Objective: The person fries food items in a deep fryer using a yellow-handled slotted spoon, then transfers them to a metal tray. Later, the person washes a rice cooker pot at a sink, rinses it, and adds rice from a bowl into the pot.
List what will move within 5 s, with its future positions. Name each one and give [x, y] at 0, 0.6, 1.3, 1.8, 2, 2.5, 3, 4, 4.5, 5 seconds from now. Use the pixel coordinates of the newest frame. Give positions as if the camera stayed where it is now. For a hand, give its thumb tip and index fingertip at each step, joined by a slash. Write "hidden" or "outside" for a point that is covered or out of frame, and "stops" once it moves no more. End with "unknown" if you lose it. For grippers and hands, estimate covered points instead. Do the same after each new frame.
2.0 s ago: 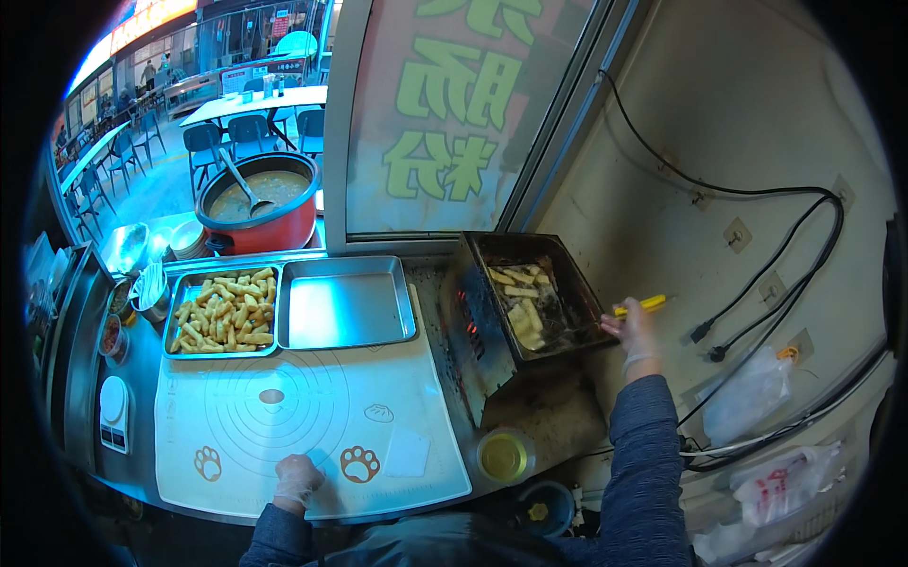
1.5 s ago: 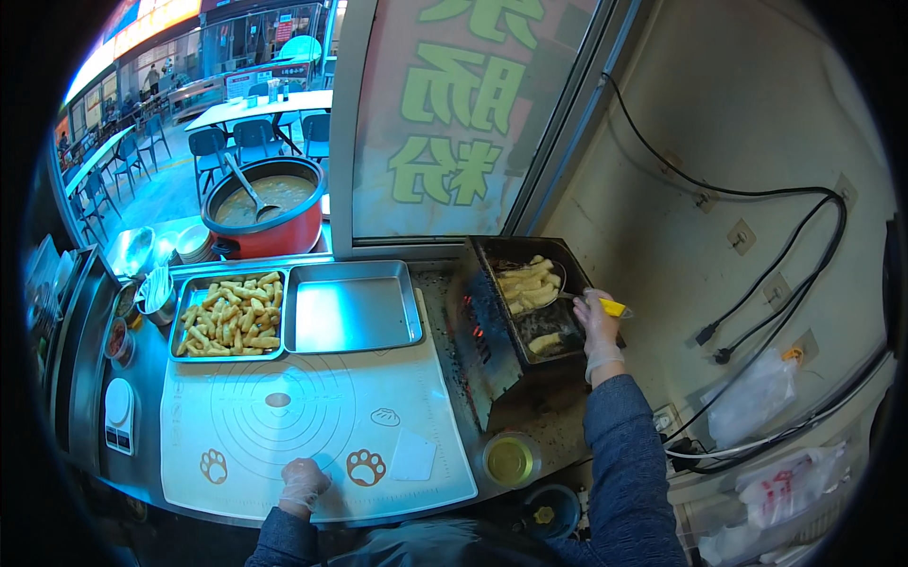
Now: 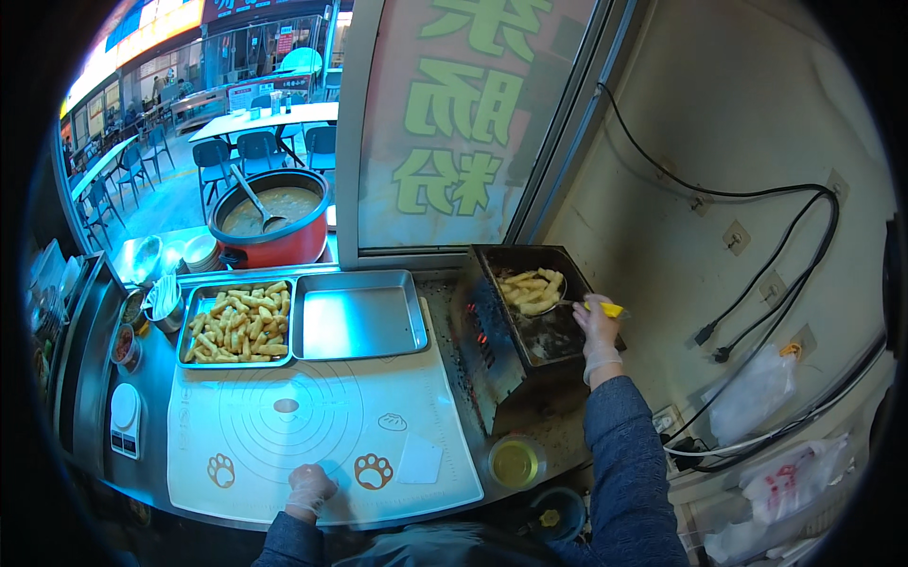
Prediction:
yellow-handled slotted spoon: [572, 303] [590, 314] [568, 314] [552, 311] [576, 303] [604, 316] [576, 312] [601, 322] [574, 314] [549, 308]
batch of frying dough sticks: [531, 291] [531, 319] [526, 290] [522, 295] [531, 311] [527, 317] [530, 293] [526, 313] [532, 290] [518, 303]
right hand: [588, 296]/[588, 295] [599, 310]/[602, 311] [593, 309]/[588, 310] [557, 337]/[554, 332] [587, 329]/[585, 325] [627, 292]/[623, 296] [606, 306]/[605, 306] [630, 299]/[623, 303] [606, 310]/[604, 311] [559, 338]/[556, 333]

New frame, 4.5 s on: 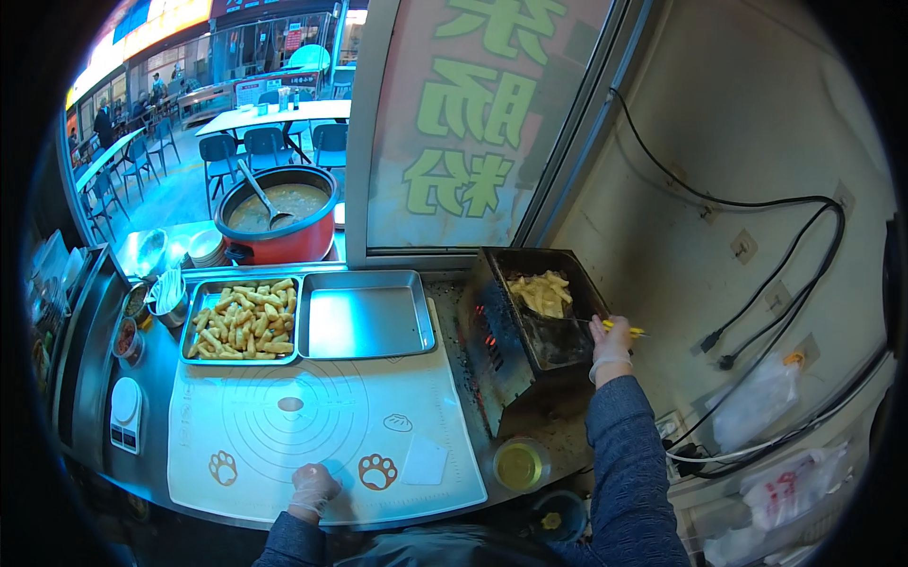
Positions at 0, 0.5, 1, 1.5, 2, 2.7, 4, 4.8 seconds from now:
yellow-handled slotted spoon: [582, 319] [559, 312] [603, 326] [580, 315] [558, 320] [608, 327] [601, 321] [579, 314]
batch of frying dough sticks: [541, 293] [528, 307] [531, 315] [539, 292] [530, 307] [532, 314] [536, 321] [539, 291]
right hand: [613, 315]/[611, 316] [569, 343]/[565, 337] [632, 305]/[625, 309] [610, 313]/[609, 313] [570, 356]/[566, 347] [635, 304]/[628, 309] [614, 311]/[614, 308] [609, 313]/[607, 311]

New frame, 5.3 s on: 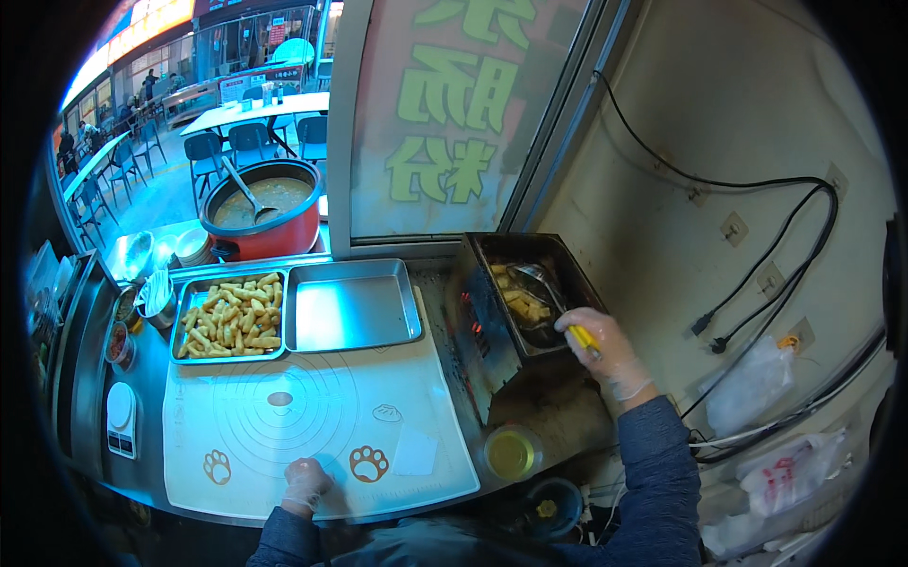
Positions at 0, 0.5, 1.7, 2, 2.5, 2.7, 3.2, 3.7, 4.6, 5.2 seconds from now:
yellow-handled slotted spoon: [559, 305] [601, 308] [573, 294] [594, 305] [571, 311] [571, 304] [550, 296] [591, 314] [540, 296] [598, 308]
right hand: [572, 338]/[568, 330] [625, 284]/[621, 287] [579, 318]/[576, 312] [619, 284]/[616, 285] [605, 307]/[601, 308] [600, 298]/[599, 297] [566, 326]/[562, 319] [620, 290]/[615, 295] [551, 321]/[549, 313] [618, 287]/[614, 291]

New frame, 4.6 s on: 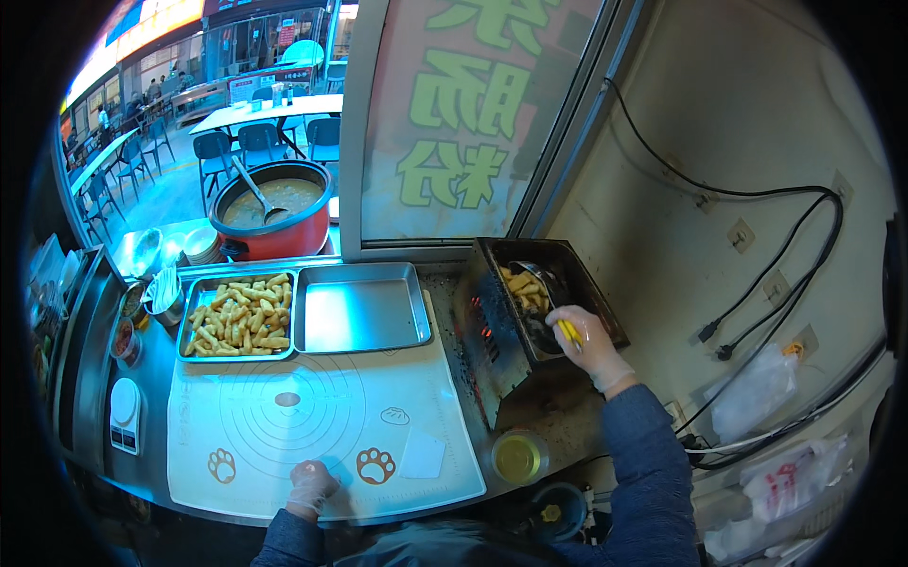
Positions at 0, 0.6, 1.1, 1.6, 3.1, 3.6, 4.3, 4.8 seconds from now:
yellow-handled slotted spoon: [550, 302] [606, 315] [576, 304] [563, 307] [555, 310] [608, 309] [578, 300] [577, 298]
batch of frying dough sticks: [525, 291] [530, 309] [536, 283] [524, 302] [526, 292] [533, 310] [545, 281] [532, 300]
right hand: [561, 327]/[559, 319] [627, 294]/[623, 297] [601, 301]/[598, 301] [573, 341]/[569, 331] [566, 343]/[560, 331] [624, 294]/[622, 294] [600, 300]/[601, 296] [585, 321]/[583, 314]

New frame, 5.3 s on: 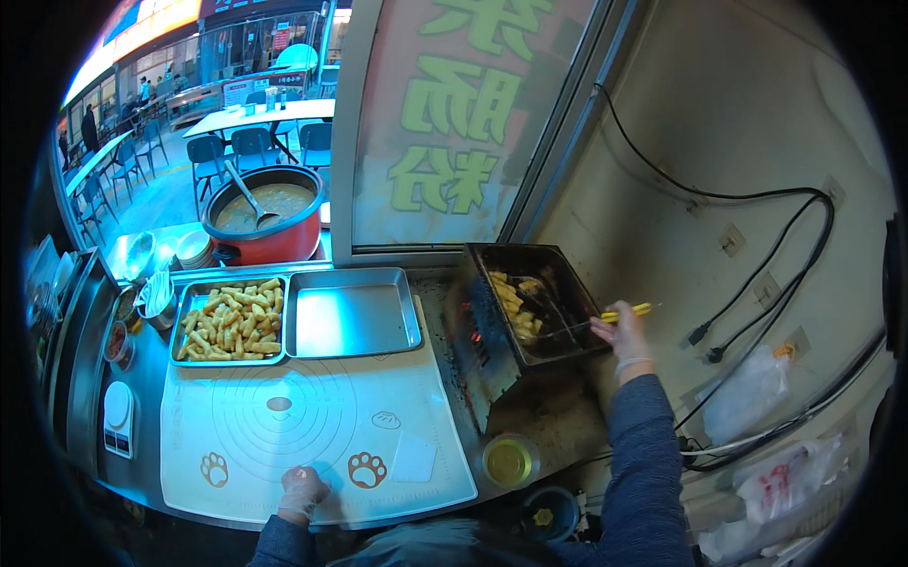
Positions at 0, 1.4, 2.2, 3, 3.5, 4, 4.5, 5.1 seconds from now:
yellow-handled slotted spoon: [585, 323] [593, 317] [568, 305] [597, 309] [559, 311] [568, 297] [568, 333] [548, 369]
batch of frying dough sticks: [515, 306] [522, 318] [530, 285] [528, 321] [519, 289] [531, 284] [521, 310] [532, 316]
right hand: [613, 301]/[608, 306] [609, 301]/[609, 299] [588, 306]/[589, 302] [606, 299]/[605, 300] [585, 305]/[585, 307] [575, 305]/[576, 300] [576, 375]/[575, 358] [540, 402]/[541, 393]

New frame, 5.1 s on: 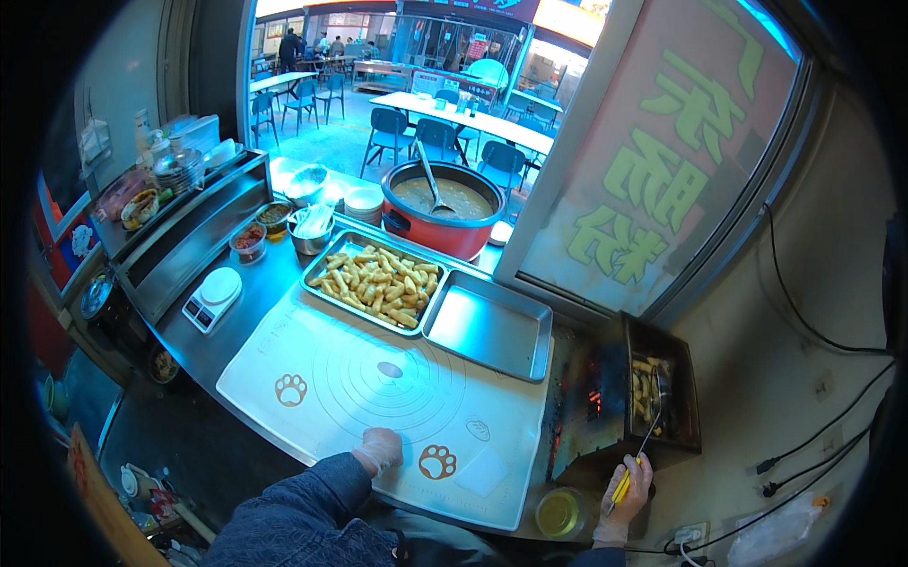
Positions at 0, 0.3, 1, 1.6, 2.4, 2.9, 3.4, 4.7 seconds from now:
yellow-handled slotted spoon: [644, 442] [646, 438] [642, 440] [642, 442] [639, 442] [640, 440] [661, 407] [671, 412]
batch of frying dough sticks: [645, 390] [645, 390] [645, 390] [645, 390] [645, 390] [645, 390] [648, 389] [630, 374]
right hand: [624, 469]/[628, 461] [621, 465]/[625, 460] [620, 463]/[625, 457] [620, 463]/[623, 457] [619, 465]/[622, 458] [601, 468]/[609, 459] [649, 441]/[649, 427] [700, 410]/[692, 412]

